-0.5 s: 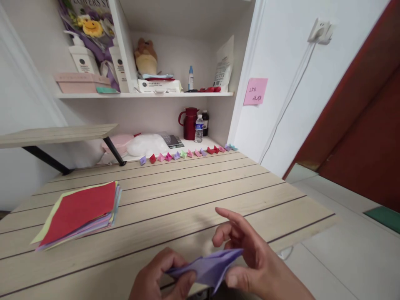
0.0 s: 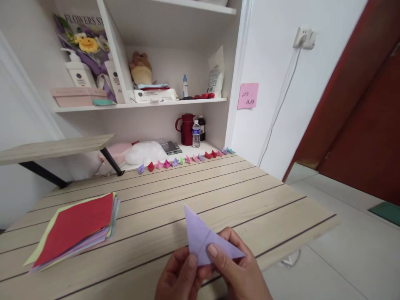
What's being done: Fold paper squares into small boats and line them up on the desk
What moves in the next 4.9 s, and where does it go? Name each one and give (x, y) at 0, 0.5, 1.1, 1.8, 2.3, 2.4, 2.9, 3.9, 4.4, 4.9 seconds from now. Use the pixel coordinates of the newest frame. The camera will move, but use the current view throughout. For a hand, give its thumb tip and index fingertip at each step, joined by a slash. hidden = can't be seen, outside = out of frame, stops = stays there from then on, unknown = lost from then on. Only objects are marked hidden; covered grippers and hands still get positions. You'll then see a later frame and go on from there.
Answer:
lavender folded origami paper: (205, 240) (196, 240) (199, 245) (196, 240) (194, 239) (195, 239) (211, 254) (201, 268) (200, 269) (196, 268)
right hand: (211, 245)/(220, 255) (232, 236)/(221, 243) (204, 223)/(196, 206) (197, 225)/(195, 203) (202, 246)/(198, 241) (202, 242)/(201, 229) (203, 250)/(212, 239) (219, 268)/(208, 263) (217, 282)/(199, 254) outside/(198, 265)

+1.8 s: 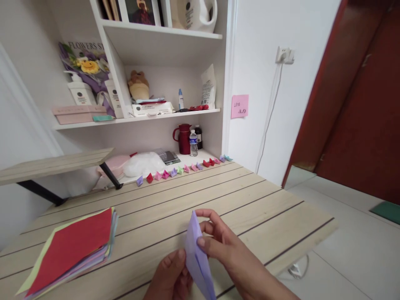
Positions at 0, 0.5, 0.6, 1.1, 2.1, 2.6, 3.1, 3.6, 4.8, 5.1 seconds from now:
lavender folded origami paper: (198, 254) (195, 253) (197, 253) (214, 268) (205, 285) (203, 287) (200, 285) (204, 287) (200, 299) outside
left hand: (190, 249)/(188, 267) (187, 250)/(187, 265) (189, 250)/(189, 261) (198, 256)/(198, 271) (183, 293)/(193, 270) (182, 299)/(194, 279) outside/(191, 280) outside/(211, 285) outside outside
right hand: (197, 238)/(195, 215) (204, 260)/(200, 255) (204, 256)/(202, 241) (205, 265)/(213, 252) (224, 284)/(212, 279) outside/(201, 269) outside/(202, 281) outside/(207, 278) outside/(196, 289) outside/(197, 277)

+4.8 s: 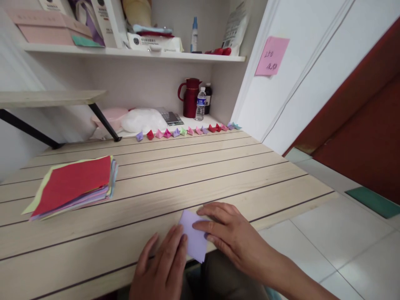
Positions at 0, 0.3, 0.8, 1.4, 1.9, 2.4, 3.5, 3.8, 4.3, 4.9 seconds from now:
left hand: (177, 260)/(189, 240) (188, 260)/(187, 239) (186, 254)/(185, 233) (187, 249)/(187, 232) (184, 243)/(189, 231) (181, 239)/(188, 240) (185, 235)/(191, 233) (182, 238)/(187, 235) (180, 233)/(179, 238) (179, 244)/(181, 241)
right hand: (208, 237)/(192, 228) (212, 241)/(195, 220) (212, 232)/(200, 216) (206, 232)/(199, 223) (206, 239)/(197, 225) (203, 259)/(196, 231) (209, 228)/(193, 215) (205, 227)/(198, 229) (203, 226)/(194, 218) (199, 236)/(197, 228)

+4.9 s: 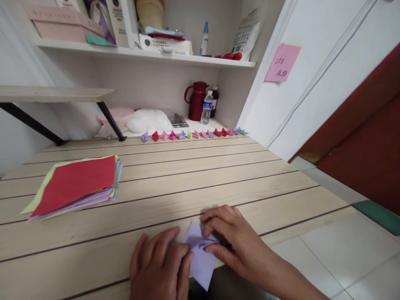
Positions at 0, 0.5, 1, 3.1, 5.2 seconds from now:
lavender folded origami paper: (200, 254) (200, 251) (200, 252) (203, 253) (209, 248)
left hand: (186, 255)/(187, 252) (185, 243)/(181, 248) (186, 243)/(179, 254) unknown
right hand: (208, 247)/(206, 239) (206, 237)/(212, 239) (209, 235)/(213, 240) (218, 281)/(209, 248) (200, 242)/(201, 228)

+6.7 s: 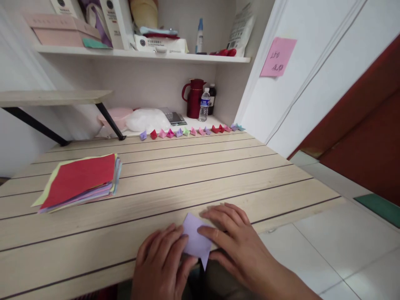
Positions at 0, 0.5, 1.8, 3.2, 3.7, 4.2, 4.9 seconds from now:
lavender folded origami paper: (197, 238) (192, 227) (193, 227) (193, 224) (196, 242) (196, 241) (193, 237)
left hand: (188, 255)/(189, 239) (182, 237)/(186, 239) (184, 225)/(178, 233) (182, 259)/(198, 233) unknown
right hand: (210, 254)/(200, 233) (205, 234)/(203, 234) (205, 224)/(195, 209) (226, 250)/(213, 226) (210, 245)/(209, 229) (214, 245)/(205, 243) (198, 231)/(208, 234)

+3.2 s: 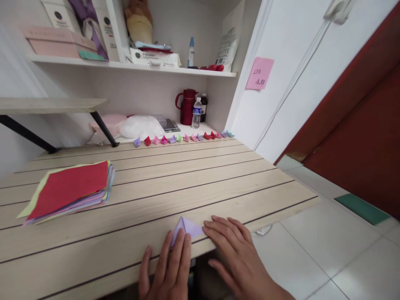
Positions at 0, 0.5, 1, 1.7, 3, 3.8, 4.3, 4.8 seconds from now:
lavender folded origami paper: (186, 230) (189, 247) (189, 246) (186, 243) hidden (187, 244) (188, 256) (187, 170)
right hand: (217, 253)/(205, 231) (202, 249)/(201, 234) (206, 249)/(197, 247) (191, 236)/(200, 239) (212, 236)/(202, 218) (206, 256)/(197, 244) (207, 242)/(206, 246) (193, 170)/(193, 164)

